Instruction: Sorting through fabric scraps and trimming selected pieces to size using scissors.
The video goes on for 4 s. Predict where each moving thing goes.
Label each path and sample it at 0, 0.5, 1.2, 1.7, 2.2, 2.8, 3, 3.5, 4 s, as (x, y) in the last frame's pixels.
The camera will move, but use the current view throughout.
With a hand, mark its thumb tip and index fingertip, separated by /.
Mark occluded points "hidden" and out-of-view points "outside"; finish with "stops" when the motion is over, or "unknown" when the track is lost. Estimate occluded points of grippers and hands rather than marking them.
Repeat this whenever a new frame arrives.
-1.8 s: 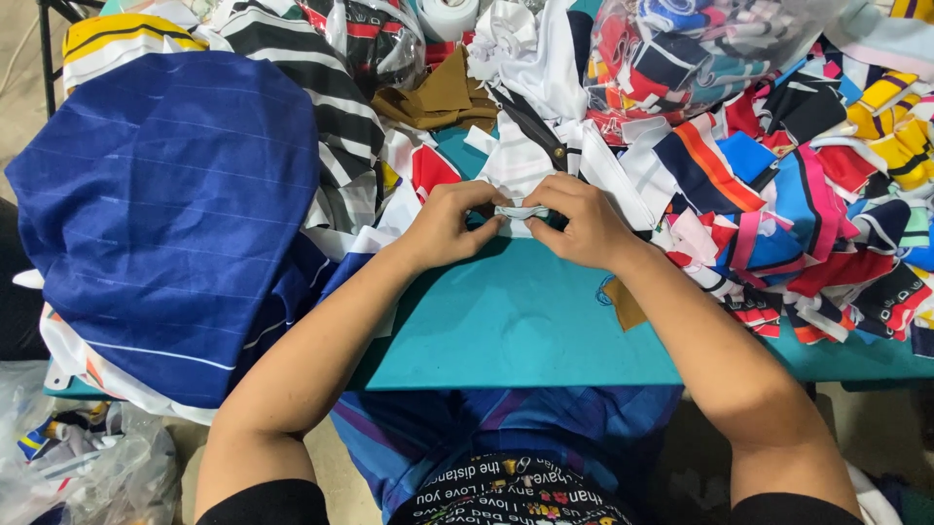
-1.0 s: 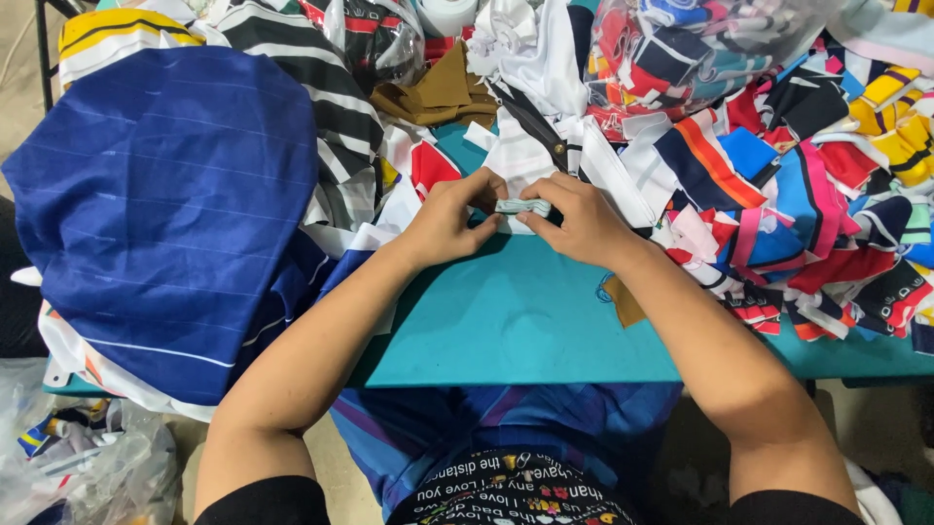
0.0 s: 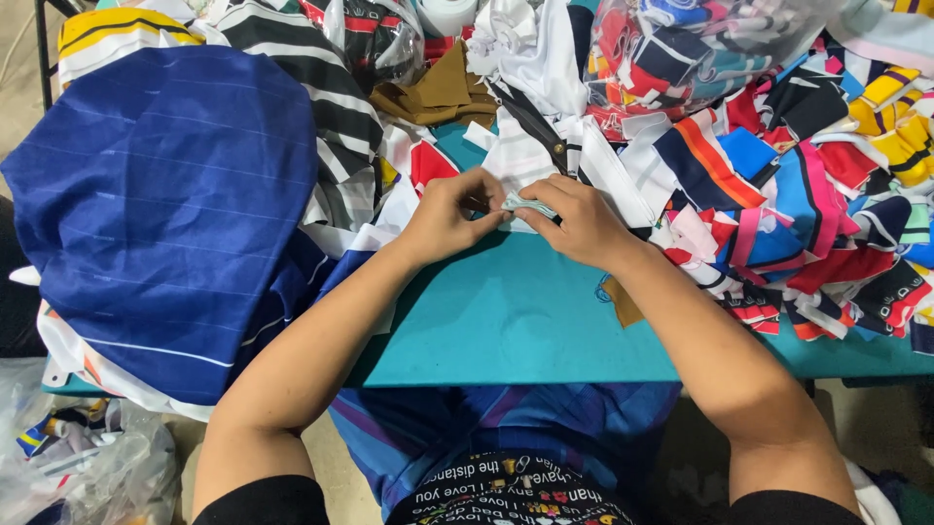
small folded white and green fabric strip: (527, 206) (522, 214) (518, 221) (517, 214) (521, 206) (511, 207) (504, 200) (511, 207) (517, 202)
left hand: (508, 215)/(506, 203) (502, 216)/(503, 207) (506, 233)/(508, 217) (522, 236)/(522, 228) (509, 216)/(519, 216) (506, 199)/(512, 204) (505, 206)/(504, 201) (507, 219)/(500, 186) (507, 218)/(508, 182)

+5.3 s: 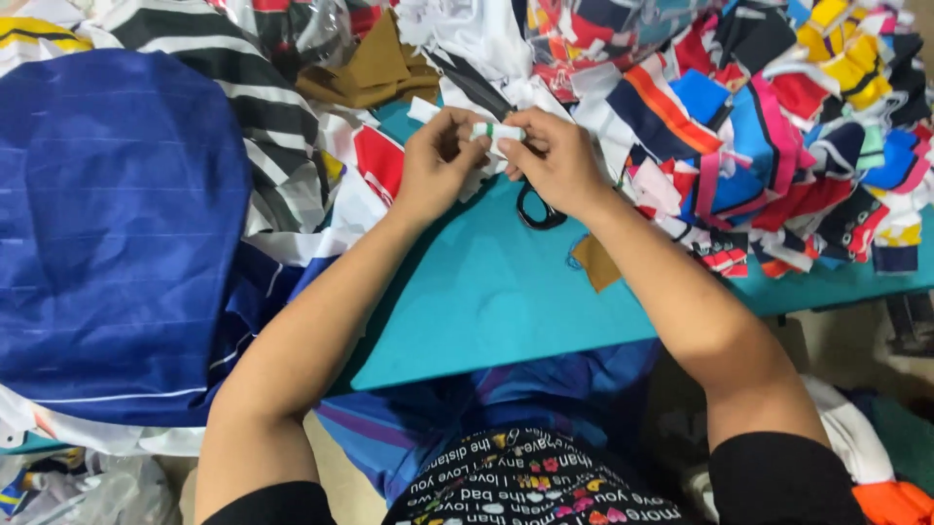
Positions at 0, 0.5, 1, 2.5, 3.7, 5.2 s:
white fabric with black and pink stripes: (479, 163) (479, 163) (479, 163) (479, 163) (463, 110) (505, 236)
white scrap with one black stripe: (552, 105) (552, 105) (552, 105) (556, 141) (652, 107) (652, 107)
left hand: (486, 139)/(487, 124) (489, 153)/(491, 150) (493, 170)/(497, 163) (501, 178)/(523, 160) (488, 158)/(490, 148) (542, 162)/(544, 181)

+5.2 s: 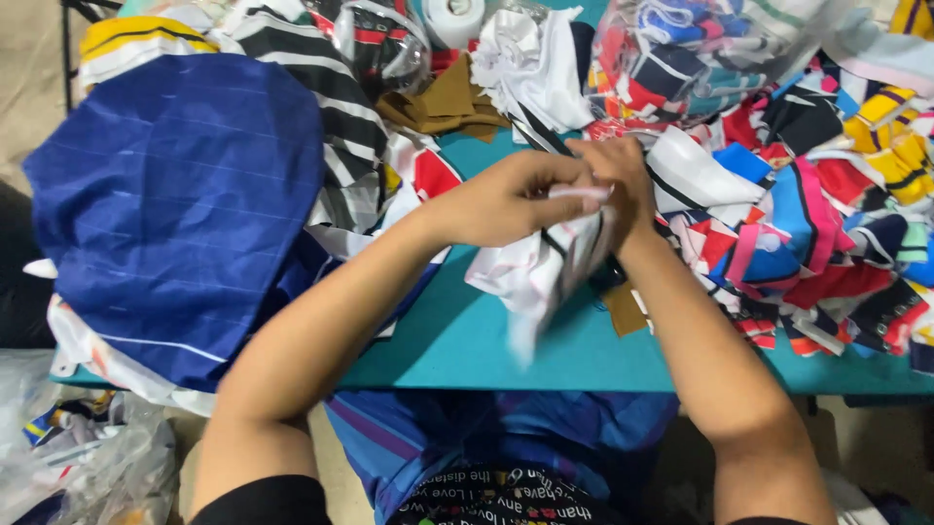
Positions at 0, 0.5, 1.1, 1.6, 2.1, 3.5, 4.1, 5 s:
white fabric with black and pink stripes: (543, 262) (549, 298) (564, 259) (555, 264) (556, 260) (478, 150) (524, 142) (495, 164)
left hand: (586, 204)/(586, 220) (478, 142)/(482, 153) (465, 142)/(464, 123) (453, 133)/(458, 123) (471, 142)/(458, 140) (495, 186)/(478, 160) (492, 162)/(471, 137) (467, 162)/(501, 136)
right hand: (563, 183)/(569, 142) (533, 240)/(517, 229) (553, 188)/(560, 161) (547, 184)/(538, 155) (527, 206)/(535, 161) (524, 211)/(528, 171) (567, 186)/(564, 176) (549, 216)/(515, 198)

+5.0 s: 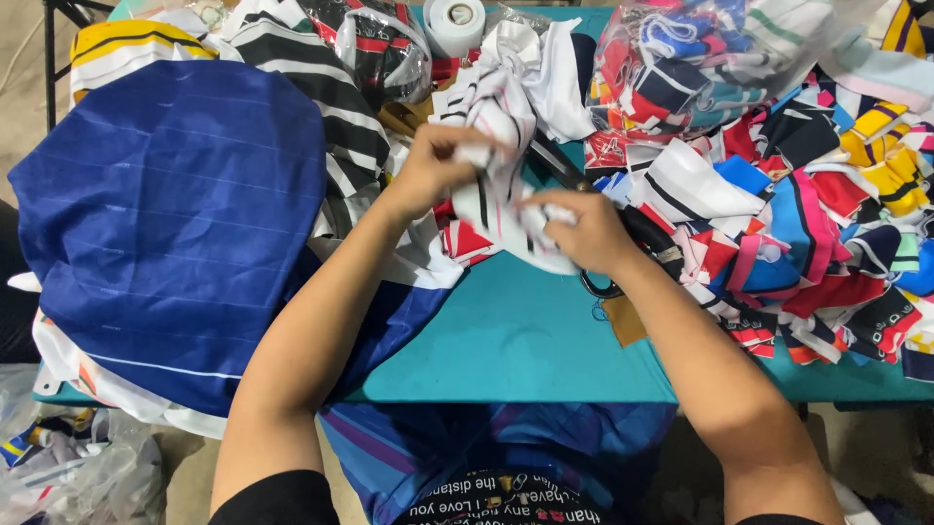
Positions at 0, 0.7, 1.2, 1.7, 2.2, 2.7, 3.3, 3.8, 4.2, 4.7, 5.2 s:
black tailor's scissors: (582, 187) (582, 187) (582, 187) (582, 187) (587, 172) (519, 211) (533, 208) (511, 207) (515, 216) (538, 220) (527, 147)
white fabric with black and pink stripes: (499, 175) (511, 172) (531, 153) (497, 150) (497, 145) (485, 133) stops
left hand: (473, 174)/(507, 148) (467, 53)/(489, 29) (530, 135)/(515, 150) (473, 161)/(457, 102) (565, 267)/(567, 227) (537, 183)/(545, 193) (524, 181)/(530, 203) (504, 180)/(509, 194) (513, 186)/(513, 200) (518, 171)/(533, 210) (470, 166)/(469, 153)
right hand: (553, 226)/(518, 208) (541, 229)/(520, 209) (563, 224)/(542, 156) (581, 177)/(582, 143) (581, 187)/(595, 161) (513, 222)/(517, 197) (613, 258)/(634, 230) (567, 270)/(551, 206) (555, 283)/(550, 223) (566, 319)/(559, 244) (511, 230)/(536, 182)

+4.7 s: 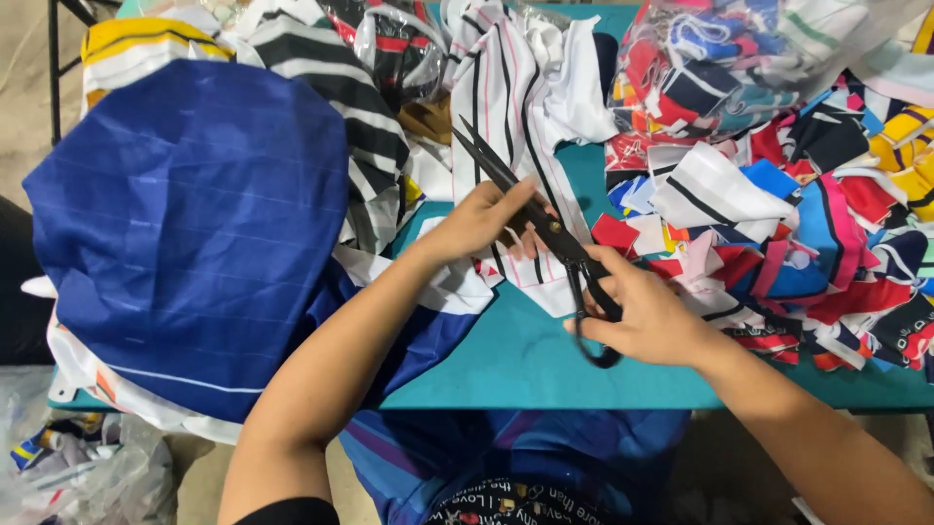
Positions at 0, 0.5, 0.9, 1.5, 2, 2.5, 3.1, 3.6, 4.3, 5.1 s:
black tailor's scissors: (555, 229) (543, 154) (581, 138) (585, 138) (600, 122) (599, 121) (589, 128) (584, 131) (568, 136) (575, 136)
white fabric with black and pink stripes: (508, 139) (508, 139) (520, 143) (539, 150) (543, 154) (538, 149) (538, 149) (538, 149) (538, 149) (519, 140)
red, pink and white fabric scrap: (483, 265) (483, 265) (483, 265) (483, 265) (483, 265) (533, 294) (449, 200) (481, 202) (782, 242) (782, 242)
left hand: (535, 179)/(549, 218) (482, 172)/(482, 158) (509, 212)/(489, 189) (534, 222)/(553, 169) (547, 260)/(563, 266) (520, 323)/(520, 255) (444, 182)/(436, 185) (490, 182)/(486, 182) (729, 315)/(704, 307) (521, 217)/(473, 229)
right hand: (582, 329)/(574, 252) (526, 238)/(551, 189) (554, 221)/(593, 164) (546, 213)/(589, 155) (554, 194)/(603, 150) (553, 194)/(604, 151) (549, 201)/(596, 154) (548, 203)/(593, 153) (540, 218)/(582, 170) (550, 213)/(590, 155)

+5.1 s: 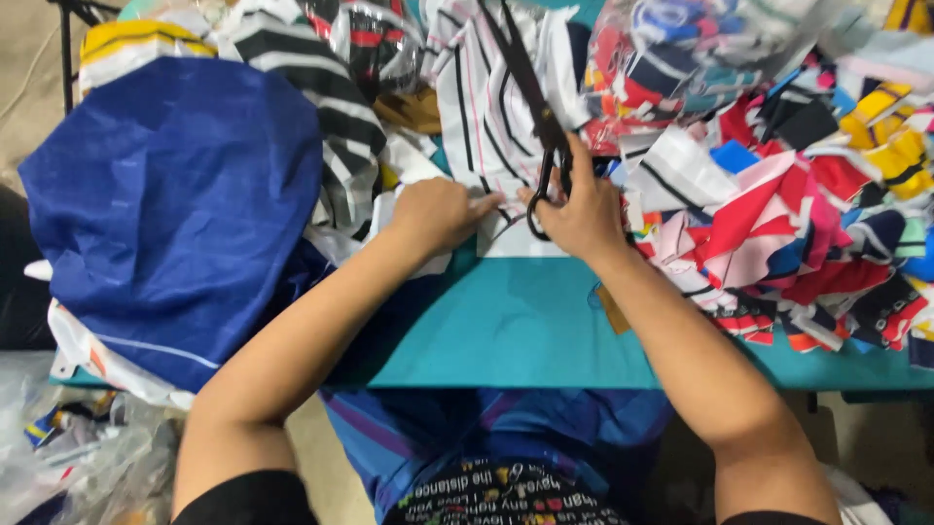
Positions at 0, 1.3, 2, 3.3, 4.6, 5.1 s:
black tailor's scissors: (546, 117) (550, 117) (552, 123) (580, 239) (521, 217) (513, 227)
white fabric with black and pink stripes: (496, 124) (494, 134) (493, 119) (507, 125) (492, 97) (494, 98)
left hand: (499, 200)/(455, 213) (526, 221)/(523, 182) (488, 205)/(526, 195) (534, 195)/(558, 183) (496, 156)/(495, 101) (492, 169)/(497, 103)
right hand: (526, 195)/(564, 136) (520, 197)/(562, 137) (537, 208)/(573, 139) (610, 334)/(560, 272) (561, 272)/(515, 267) (537, 288)/(513, 278)

